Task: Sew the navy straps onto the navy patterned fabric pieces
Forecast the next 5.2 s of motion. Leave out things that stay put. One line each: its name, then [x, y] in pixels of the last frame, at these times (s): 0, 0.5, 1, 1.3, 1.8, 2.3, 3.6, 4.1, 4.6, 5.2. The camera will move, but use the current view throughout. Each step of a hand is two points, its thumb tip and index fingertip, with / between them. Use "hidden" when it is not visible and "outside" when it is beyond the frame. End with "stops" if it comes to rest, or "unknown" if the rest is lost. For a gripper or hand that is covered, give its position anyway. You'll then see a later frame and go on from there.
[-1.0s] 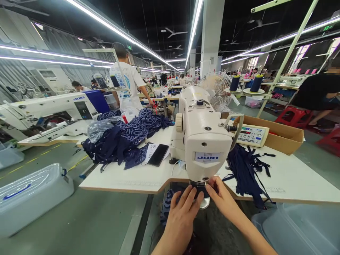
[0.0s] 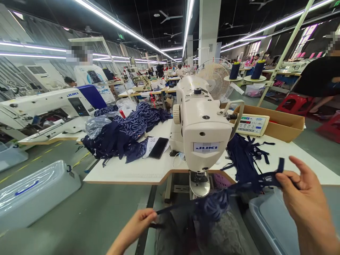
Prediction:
navy patterned fabric piece with straps: [212, 203] [225, 202] [216, 208] [202, 217] [206, 221] [208, 223] [205, 219] [203, 217] [199, 215] [205, 219]
left hand: [159, 213]/[154, 227] [121, 226]/[118, 229] [146, 183]/[145, 186] [195, 196]/[197, 202] [197, 207]/[200, 198] [201, 207]/[202, 204] [204, 213]/[204, 213] [205, 215]/[205, 221] [202, 212]/[204, 213] [209, 215]/[207, 224]
right hand: [274, 173]/[284, 160] [275, 170]/[280, 175] [235, 190]/[235, 191] [208, 200]/[202, 196] [207, 203]/[199, 198] [208, 204]/[200, 200] [207, 205]/[202, 210] [205, 207]/[202, 208] [207, 206]/[205, 207] [207, 202]/[206, 209]

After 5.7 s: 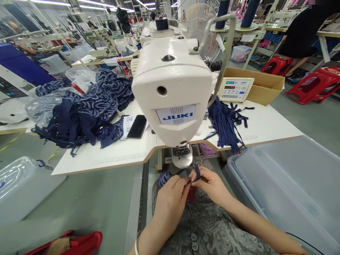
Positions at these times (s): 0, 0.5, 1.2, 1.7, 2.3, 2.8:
navy patterned fabric piece with straps: [176, 181] [175, 181] [182, 165] [178, 155] [179, 154] [175, 154]
left hand: [187, 184]/[188, 187] [187, 189]/[189, 181] [179, 158]/[182, 154] [183, 172]/[191, 162] [186, 164]/[187, 153] [186, 163]/[187, 152]
right hand: [191, 182]/[193, 183] [195, 183]/[195, 189] [187, 155]/[186, 154] [187, 151]/[189, 150] [186, 140]/[180, 138] [186, 140]/[179, 136]

